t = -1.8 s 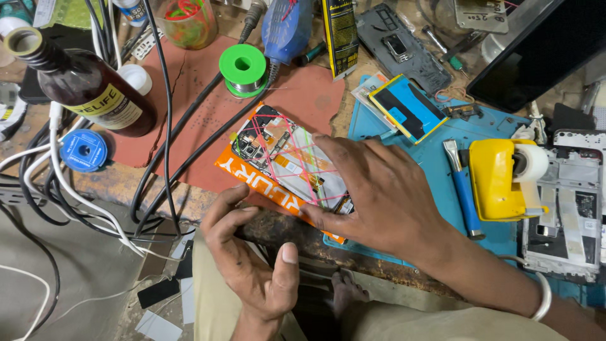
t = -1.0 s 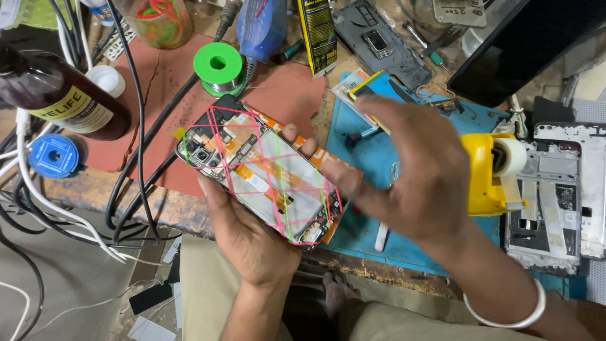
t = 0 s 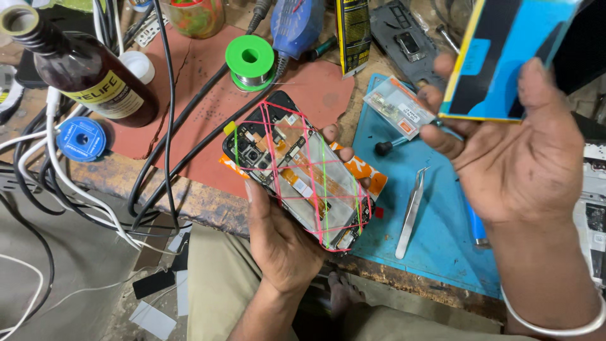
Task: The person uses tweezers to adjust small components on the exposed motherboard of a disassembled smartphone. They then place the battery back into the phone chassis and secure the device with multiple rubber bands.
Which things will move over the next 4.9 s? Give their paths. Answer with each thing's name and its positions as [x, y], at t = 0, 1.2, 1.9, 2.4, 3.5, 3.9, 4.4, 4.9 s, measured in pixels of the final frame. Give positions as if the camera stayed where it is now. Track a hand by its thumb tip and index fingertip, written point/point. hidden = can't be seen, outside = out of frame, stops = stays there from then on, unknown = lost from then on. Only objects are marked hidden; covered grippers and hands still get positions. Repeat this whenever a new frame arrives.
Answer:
smartphone wrapped in rubber bands: [299, 172] [310, 176] [314, 178] [312, 173] [380, 166] [380, 165] [379, 166] [375, 168]
yellow-edged phone battery with blue backing: [507, 57] [372, 208] [374, 210] [370, 207] hidden hidden hidden [415, 163]
left hand: [242, 185]/[298, 129] [296, 225]/[319, 174] [308, 232]/[325, 173] [313, 229]/[317, 156] [314, 216]/[306, 127] stops
right hand: [523, 80]/[466, 61] [365, 240]/[344, 153] [373, 247]/[347, 159] [342, 259]/[341, 157] [434, 172]/[356, 170] [431, 172]/[357, 173] [432, 175]/[355, 167] [425, 176]/[349, 168]

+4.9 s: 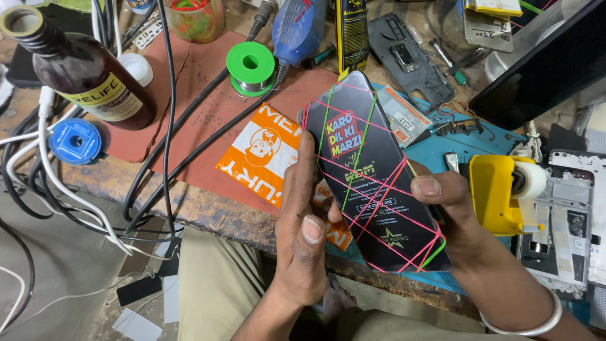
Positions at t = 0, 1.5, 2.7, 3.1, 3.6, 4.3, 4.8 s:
smartphone wrapped in rubber bands: [372, 174] [379, 173] [403, 172] [410, 172] [386, 188] [374, 199] [373, 208]
yellow-edged phone battery with blue backing: [410, 170] hidden hidden hidden hidden [421, 199] [418, 207]
left hand: [313, 223]/[303, 136] [314, 224]/[304, 134] [325, 195]/[324, 138] [342, 197]/[335, 143] [328, 201]/[317, 149] [321, 201]/[309, 154] [327, 203]/[316, 155]
right hand: [420, 183]/[345, 173] [431, 179]/[364, 193] [471, 160]/[367, 164] [476, 172]/[379, 158] [451, 210]/[374, 177] [434, 230]/[354, 190] [432, 244]/[353, 195]

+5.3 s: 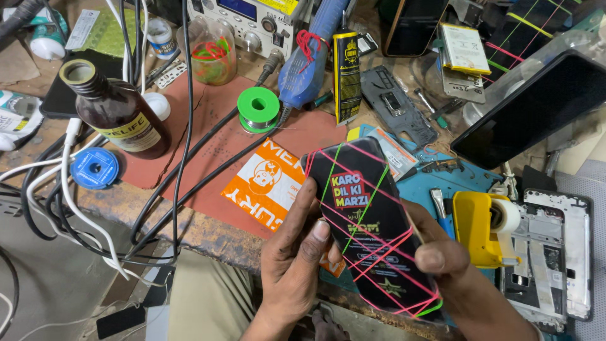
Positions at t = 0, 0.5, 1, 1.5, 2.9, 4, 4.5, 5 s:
smartphone wrapped in rubber bands: [371, 227] [408, 210] [414, 209] [395, 219] [378, 217] [351, 221] [348, 224] [324, 216]
yellow-edged phone battery with blue backing: [415, 227] hidden hidden hidden hidden [387, 224] [382, 234] [370, 244]
left hand: [321, 231]/[312, 185] [345, 232]/[343, 179] [357, 238]/[348, 178] [339, 243]/[328, 185] [328, 240]/[309, 183] [372, 257]/[304, 174] [389, 303]/[306, 178] [355, 308]/[329, 206]
right hand: [429, 253]/[352, 212] [469, 200]/[366, 201] [477, 200]/[374, 207] [469, 216]/[373, 211] [453, 240]/[367, 217] [393, 251]/[341, 201] [385, 270]/[340, 198] [351, 282]/[357, 197]

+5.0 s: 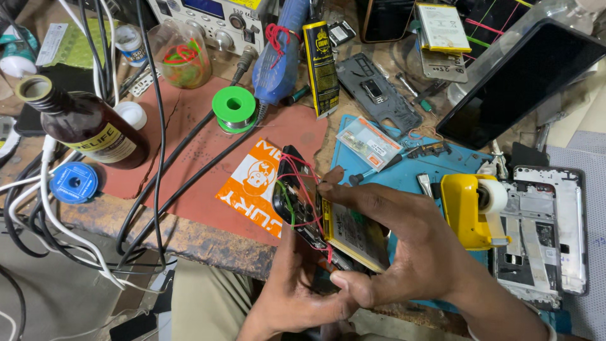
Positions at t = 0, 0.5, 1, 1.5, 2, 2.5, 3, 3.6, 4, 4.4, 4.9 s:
smartphone wrapped in rubber bands: [311, 210] [309, 210] [282, 212] [295, 207] [309, 206] [313, 205] [316, 203] [317, 204] [319, 206] [344, 207] [341, 205]
yellow-edged phone battery with blue backing: [356, 235] [354, 234] [337, 238] [346, 235] [352, 229] [354, 228] [355, 227] [357, 230] [359, 230] [373, 221] [371, 221]
left hand: [350, 300]/[318, 200] [350, 296]/[316, 194] [337, 289]/[295, 195] [341, 296]/[303, 200] [352, 284]/[310, 187] [359, 283]/[312, 183] [360, 284]/[305, 181] [362, 288]/[305, 181] [362, 288]/[304, 181] [372, 283]/[308, 169] [369, 283]/[311, 169]
right hand: [340, 275]/[339, 189] [340, 276]/[331, 192] [324, 282]/[311, 196] [335, 279]/[321, 190] [340, 271]/[325, 189] [348, 266]/[330, 188] [353, 264]/[335, 186] [353, 268]/[335, 188] [356, 265]/[336, 187] [369, 254]/[351, 179] [367, 255]/[350, 180]

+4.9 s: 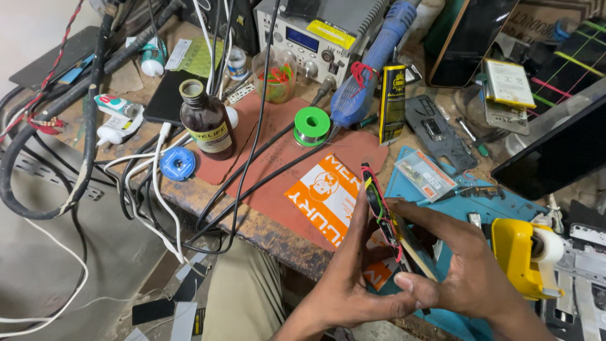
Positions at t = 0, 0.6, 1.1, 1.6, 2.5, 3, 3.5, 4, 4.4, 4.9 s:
smartphone wrapped in rubber bands: [388, 227] [383, 227] [384, 225] [384, 226] [390, 231] [386, 231] [383, 234] [382, 234] [374, 231] [373, 238]
yellow-edged phone battery with blue backing: [415, 248] [412, 250] [414, 250] [414, 251] [416, 255] [414, 254] [400, 249] [399, 253] [397, 252] [392, 249]
left hand: [408, 305]/[364, 190] [406, 305]/[360, 193] [409, 306]/[361, 192] [408, 307]/[361, 192] [419, 308]/[361, 184] [410, 303]/[357, 187] [410, 294]/[358, 184] [410, 288]/[359, 186] [400, 286]/[359, 190] [399, 281]/[365, 186]
right hand: [407, 280]/[399, 206] [405, 281]/[397, 206] [406, 282]/[398, 206] [405, 281]/[399, 206] [412, 281]/[392, 212] [405, 280]/[391, 210] [408, 261]/[390, 207] [409, 262]/[393, 207] [411, 264]/[393, 202] [413, 226]/[412, 176]

